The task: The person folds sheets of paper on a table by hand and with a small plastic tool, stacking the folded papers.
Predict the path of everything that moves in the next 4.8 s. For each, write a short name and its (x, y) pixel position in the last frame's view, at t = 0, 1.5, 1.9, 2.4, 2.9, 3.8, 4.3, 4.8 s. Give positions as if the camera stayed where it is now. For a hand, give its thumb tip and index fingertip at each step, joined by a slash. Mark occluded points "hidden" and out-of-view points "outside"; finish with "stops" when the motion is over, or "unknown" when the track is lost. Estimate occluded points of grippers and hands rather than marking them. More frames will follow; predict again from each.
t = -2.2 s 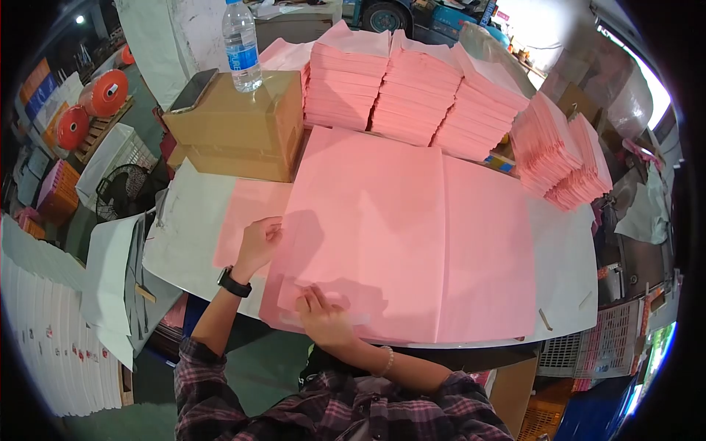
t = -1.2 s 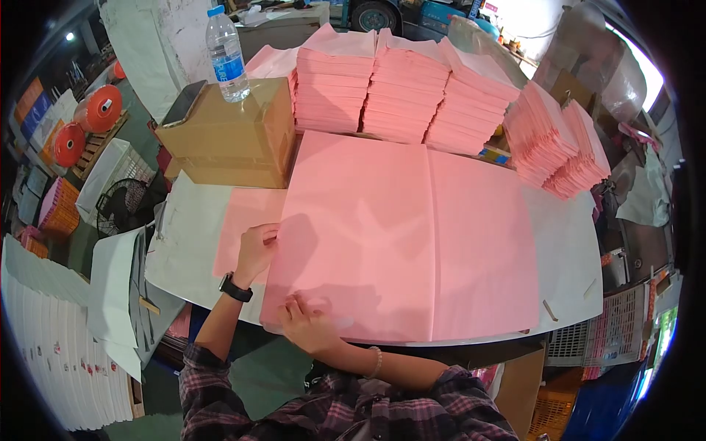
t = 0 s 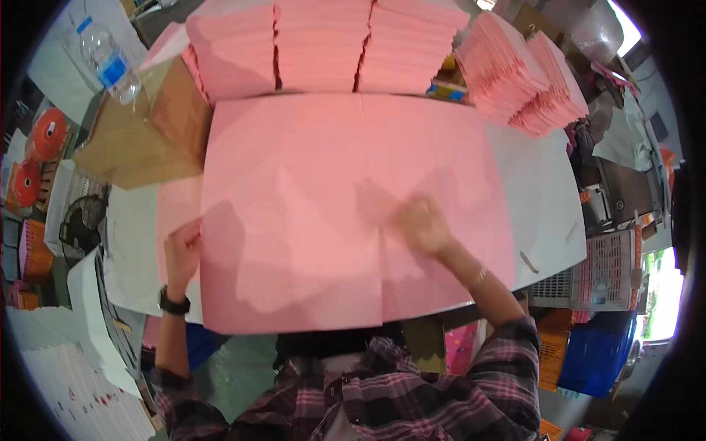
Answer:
translucent plastic folding tool: (397, 217) (434, 360) (490, 211) (446, 235) (436, 234) (437, 232) (436, 232) (377, 251)
pink paper sheet: (289, 212) (323, 258) (333, 231) (333, 212) (331, 200) (333, 201) (330, 202) (341, 212)
left hand: (196, 239)/(200, 220) (264, 290)/(277, 265) (248, 269)/(264, 246) (233, 210)/(260, 214) (251, 225)/(246, 218) (246, 224)/(236, 209) (357, 268)/(353, 234) (360, 284)/(357, 237)
right hand: (398, 234)/(392, 228) (417, 356)/(416, 351) (468, 199)/(457, 189) (436, 243)/(422, 236) (417, 241)/(419, 242) (418, 239)/(420, 241) (418, 236)/(419, 240) (386, 258)/(391, 247)

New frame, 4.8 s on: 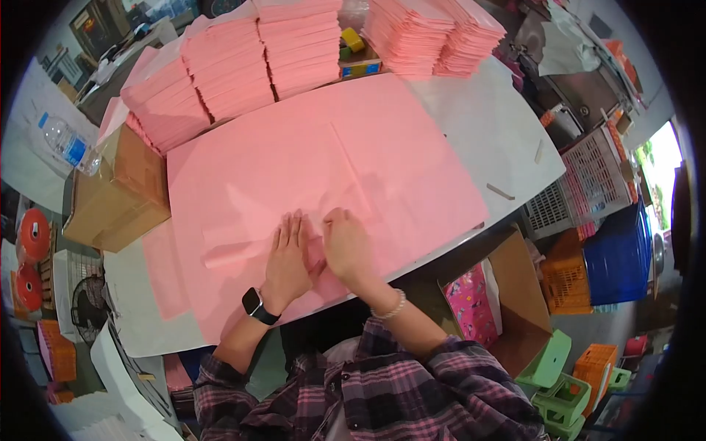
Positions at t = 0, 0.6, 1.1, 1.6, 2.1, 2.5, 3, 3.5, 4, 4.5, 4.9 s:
translucent plastic folding tool: (324, 224) (323, 240) (299, 344) (353, 220) (346, 249) (394, 172) (374, 170) (375, 170) (279, 228) (397, 195) (357, 192)
pink paper sheet: (281, 201) (281, 197) (276, 200) (274, 201) (316, 234) (302, 192) (293, 194) (294, 194) (301, 194) (304, 192) (298, 195)
left hand: (323, 260)/(303, 218) (311, 191)/(292, 222) (328, 247)/(310, 227) (324, 253)/(304, 221) (291, 287)/(297, 267) (271, 239)/(276, 241) (260, 220)/(257, 232) (260, 223)/(244, 201) (275, 248)/(254, 194) (270, 258)/(254, 195) (296, 259)/(304, 251)
right hand: (334, 227)/(336, 217) (319, 246)/(320, 242) (302, 343)/(301, 332) (361, 230)/(356, 221) (342, 268)/(331, 260) (377, 170)/(372, 179) (355, 186)/(363, 187) (357, 183)/(364, 186) (285, 230)/(286, 226) (391, 189)/(392, 186) (364, 207)/(356, 193)

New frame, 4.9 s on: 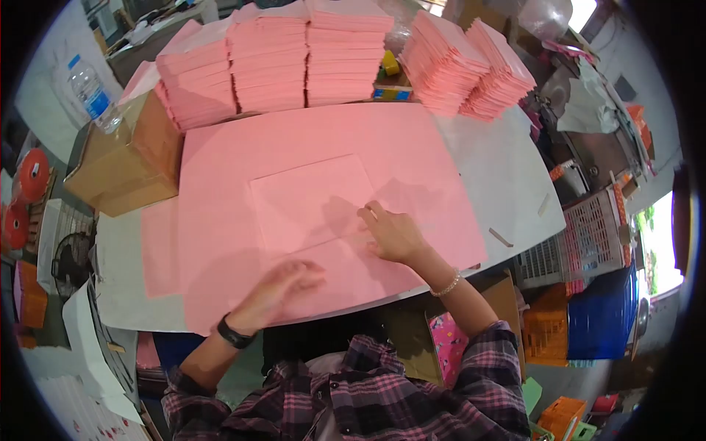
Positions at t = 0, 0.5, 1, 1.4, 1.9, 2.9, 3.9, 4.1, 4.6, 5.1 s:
translucent plastic folding tool: (371, 214) (298, 295) (323, 283) (331, 282) (479, 269) (486, 273) (466, 258) (479, 260) (488, 263) (493, 253)
pink paper sheet: (312, 204) (264, 246) (167, 254) (170, 249) (172, 269) stops
pink paper sheet: (403, 176) (403, 176) (403, 176) (403, 176) (403, 176) (393, 221) (385, 213) stops
left hand: (301, 267)/(309, 260) (237, 262)/(238, 257) (143, 262)/(140, 257) (148, 252)/(144, 247) (226, 236)/(214, 210) (452, 275)/(456, 243) (453, 274)/(451, 240) (452, 273)/(450, 239) (453, 272)/(454, 238) (448, 265)/(452, 237)
right hand: (374, 229)/(369, 214) (291, 302)/(286, 286) (309, 295)/(314, 283) (318, 293)/(325, 283) (462, 264)/(460, 253) (483, 269)/(491, 264) (466, 260)/(481, 247) (467, 259)/(484, 241) (477, 252)/(481, 249) (478, 246)/(474, 257)

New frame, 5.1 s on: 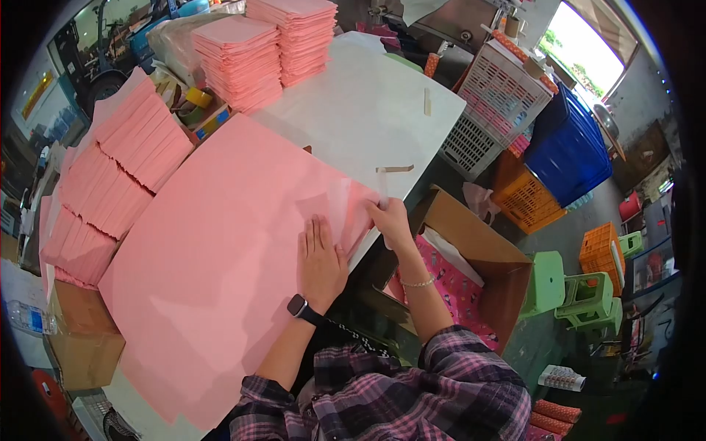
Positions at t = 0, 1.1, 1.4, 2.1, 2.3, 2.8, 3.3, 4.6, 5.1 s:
translucent plastic folding tool: (383, 196) (366, 185) (369, 193) (366, 188) (376, 191) (375, 225) (380, 210) (216, 406) (210, 415)
pink paper sheet: (232, 257) (230, 258) (230, 258) (230, 258) (230, 259) (231, 258) (237, 260) (218, 272) (213, 285)
left hand: (338, 246)/(321, 219) (342, 246)/(332, 241) (331, 243)/(325, 242) (329, 242)/(326, 237) (328, 242)/(325, 239) (336, 246)/(323, 230) (356, 258)/(335, 220) (159, 378)/(144, 366) (150, 370)/(136, 358)
right hand: (361, 202)/(368, 213) (339, 193)/(354, 206) (347, 195)/(352, 208) (340, 193)/(350, 203) (355, 188)/(366, 197) (362, 214)/(352, 227) (361, 208)/(365, 228) (212, 395)/(204, 391) (201, 407)/(196, 403)

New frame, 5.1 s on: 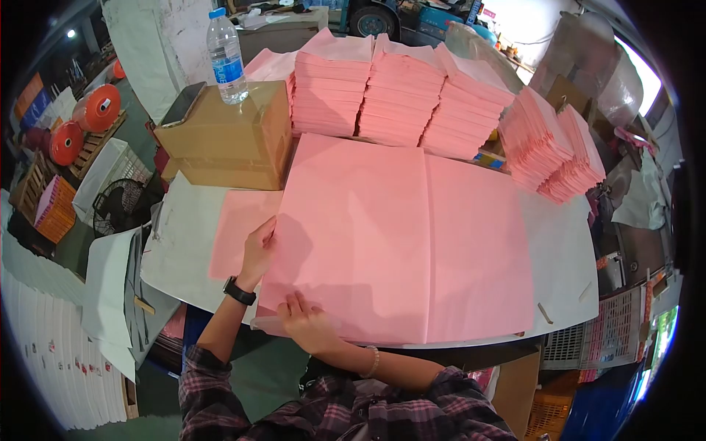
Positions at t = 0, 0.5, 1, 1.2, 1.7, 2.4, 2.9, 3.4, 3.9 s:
translucent plastic folding tool: (289, 325) (287, 328) (285, 331) (322, 305) (422, 160) (435, 361) (432, 334) (472, 364) (482, 239)
pink paper sheet: (349, 237) (350, 237) (353, 236) (355, 234) (358, 227) (361, 247) (365, 250) (384, 290) (398, 243)
left hand: (275, 237)/(276, 215) (274, 241)/(282, 216) (283, 239)/(297, 223) (293, 241)/(299, 229) (306, 238)/(302, 229) (301, 238)/(297, 232) (300, 237)/(295, 234) (336, 311)/(360, 295) (314, 232)/(328, 234)

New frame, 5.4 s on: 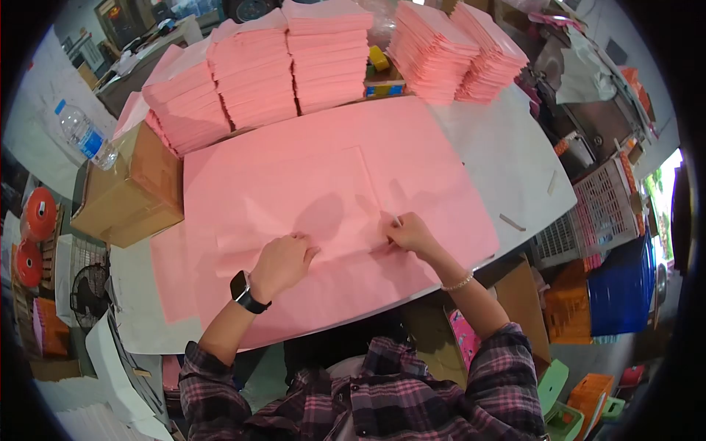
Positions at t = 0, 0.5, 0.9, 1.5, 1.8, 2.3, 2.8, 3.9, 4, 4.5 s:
translucent plastic folding tool: (396, 223) (337, 249) (353, 265) (311, 344) (367, 255) (371, 282) (392, 179) (385, 175) (384, 174) (312, 244)
pink paper sheet: (298, 215) (312, 219) (312, 214) (297, 217) (289, 224) (321, 252) (306, 204) (305, 208) (304, 211) (311, 209)
left hand: (310, 252)/(306, 243) (319, 264)/(311, 243) (314, 225)/(300, 235) (329, 266)/(314, 243) (334, 275)/(310, 240) (302, 295)/(310, 271) (271, 238)/(284, 247) (270, 248)/(261, 225) (272, 250)/(267, 225) (278, 271)/(268, 225)
right hand: (384, 223)/(390, 231) (344, 253)/(348, 252) (355, 268)/(356, 268) (328, 341)/(323, 329) (382, 260)/(377, 245) (364, 300)/(357, 290) (379, 188)/(375, 188) (371, 185)/(378, 188) (376, 179)/(383, 180) (328, 245)/(329, 240)

